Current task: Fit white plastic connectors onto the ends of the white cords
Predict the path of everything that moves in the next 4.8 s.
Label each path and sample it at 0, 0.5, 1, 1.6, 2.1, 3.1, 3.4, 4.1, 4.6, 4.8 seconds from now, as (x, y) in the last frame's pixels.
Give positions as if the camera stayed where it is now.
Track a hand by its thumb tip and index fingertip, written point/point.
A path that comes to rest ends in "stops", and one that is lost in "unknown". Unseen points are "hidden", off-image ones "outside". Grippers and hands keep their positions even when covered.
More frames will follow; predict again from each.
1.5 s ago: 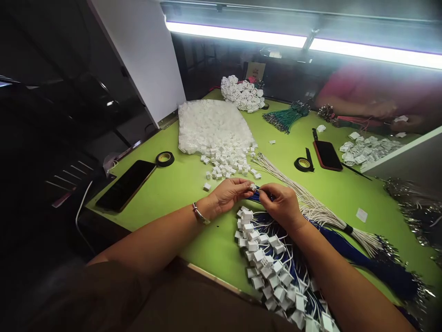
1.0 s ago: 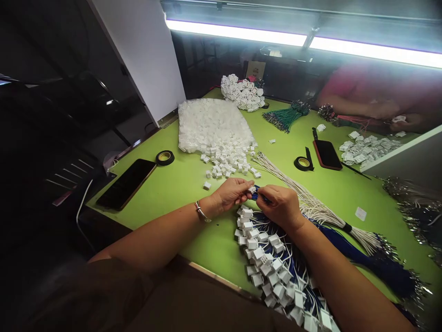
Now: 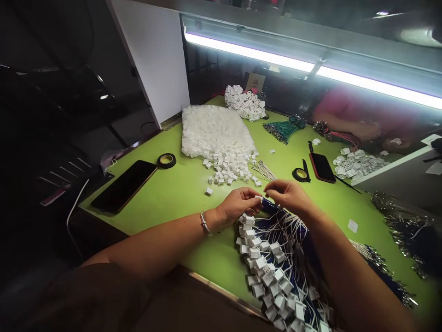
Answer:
bundle of blue and white cords with connectors: (278, 262) (278, 262) (278, 262) (278, 262) (278, 262) (318, 294) (321, 303) (299, 279) stops
left hand: (264, 200)/(261, 199) (263, 201)/(260, 200) (263, 199)/(261, 198) (266, 204)/(261, 202) (269, 206)/(262, 204) (268, 210)/(270, 211) (251, 180)/(258, 192) (215, 194)/(215, 191) (222, 198)/(230, 200) (229, 197)/(228, 189)
right hand: (268, 192)/(264, 194) (261, 172)/(258, 175) (271, 201)/(267, 207) (266, 204)/(266, 212) (266, 206)/(264, 211) (290, 286)/(280, 272) (291, 250)/(277, 248) (254, 209)/(252, 211) (259, 202)/(256, 203) (259, 202)/(257, 205)

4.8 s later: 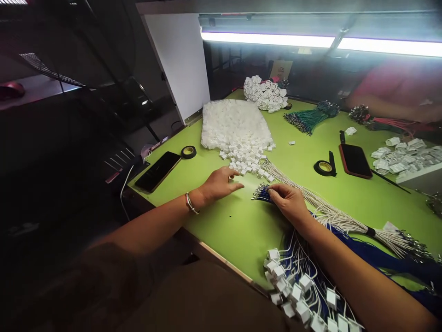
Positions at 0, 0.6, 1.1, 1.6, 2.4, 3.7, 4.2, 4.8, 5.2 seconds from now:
left hand: (241, 184)/(240, 178) (265, 183)/(267, 178) (267, 189)/(270, 186) (269, 191)/(266, 189) (268, 190)/(264, 190) (266, 188)/(265, 186) (270, 192)/(268, 190) (284, 245)/(289, 246) (253, 177)/(255, 177)
right hand: (270, 191)/(267, 194) (273, 192)/(270, 196) (272, 194)/(269, 197) (271, 196)/(268, 199) (297, 183)/(299, 186) (277, 191)/(275, 198) (274, 194)/(271, 198) (282, 190)/(278, 191) (275, 188)/(275, 191)

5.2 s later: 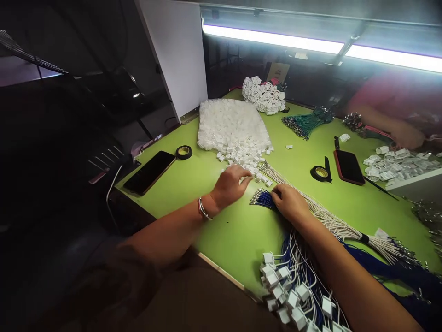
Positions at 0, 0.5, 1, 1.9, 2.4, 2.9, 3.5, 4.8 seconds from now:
left hand: (254, 182)/(255, 183) (245, 179)/(246, 178) (267, 191)/(266, 187) (272, 199)/(268, 197) (271, 197)/(267, 196) (271, 199)/(267, 197) (269, 197)/(267, 195) (269, 203)/(268, 200)
right hand: (274, 193)/(274, 196) (271, 195)/(269, 196) (276, 196)/(272, 199) (273, 202)/(270, 206) (293, 187)/(292, 188) (276, 190)/(273, 188) (279, 197)/(276, 200) (275, 205)/(278, 210)

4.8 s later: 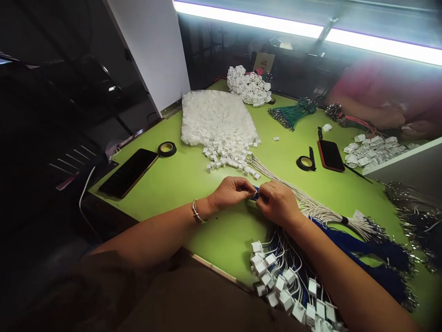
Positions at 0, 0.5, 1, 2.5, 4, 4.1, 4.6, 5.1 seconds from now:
white plastic connector: hidden hidden hidden (241, 175) (250, 189) (252, 191) (254, 190) (250, 189)
left hand: (256, 196)/(255, 192) (257, 192)/(255, 189) (257, 193)/(255, 191) (242, 176)/(240, 174) (254, 186)/(251, 190) (256, 188)/(252, 191) (259, 191)/(252, 192) (255, 185)/(250, 187)
right hand: (262, 197)/(264, 202) (260, 192)/(260, 197) (259, 194)/(258, 200) (257, 189)/(255, 191) (258, 195)/(257, 199) (257, 196)/(256, 201) (257, 197)/(254, 200) (297, 186)/(297, 190)

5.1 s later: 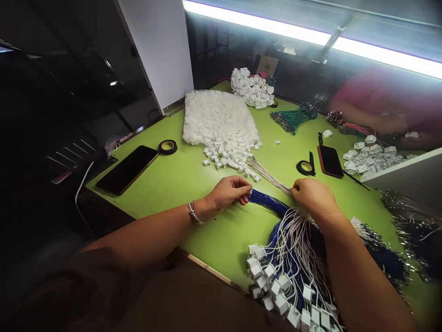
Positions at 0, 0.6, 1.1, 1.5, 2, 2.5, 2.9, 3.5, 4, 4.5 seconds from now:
white plastic connector: (251, 191) (251, 192) (251, 191) (251, 191) (252, 191) (252, 192) (253, 193) (254, 196) (246, 210) (236, 227)
left hand: (256, 188)/(251, 190) (256, 188)/(251, 190) (256, 188)/(251, 190) (256, 188)/(251, 191) (255, 188)/(253, 189) (256, 189)/(253, 191) (256, 191)/(253, 194) (259, 195)/(253, 198) (260, 236)/(261, 242) (244, 179)/(251, 178)
right hand: (297, 190)/(297, 195) (304, 187)/(304, 190) (279, 185)/(276, 187) (259, 191)/(256, 190) (265, 194)/(264, 196) (264, 195)/(265, 201) (259, 195)/(259, 200) (258, 199)/(258, 205) (254, 190)/(252, 190) (252, 192)/(251, 194)

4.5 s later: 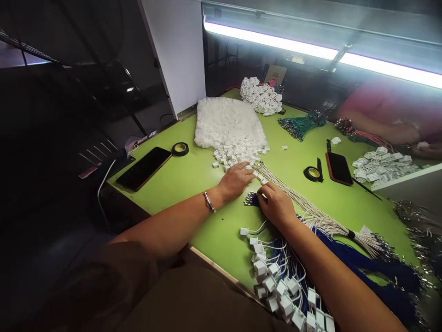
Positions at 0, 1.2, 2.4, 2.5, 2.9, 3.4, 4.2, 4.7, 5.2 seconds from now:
white plastic connector: hidden (250, 186) (260, 193) (260, 193) (259, 191) (259, 191) (261, 192) (261, 191) (262, 194)
left hand: (251, 181)/(258, 181) (254, 186)/(255, 186) (265, 190)/(260, 191) stops
right hand: (259, 195)/(258, 196) (267, 192)/(265, 194) (265, 197)/(262, 200) (264, 198)/(262, 202) (285, 187)/(285, 188) (295, 186)/(295, 191) (257, 205)/(248, 201) (272, 194)/(268, 197) (269, 196)/(270, 203)

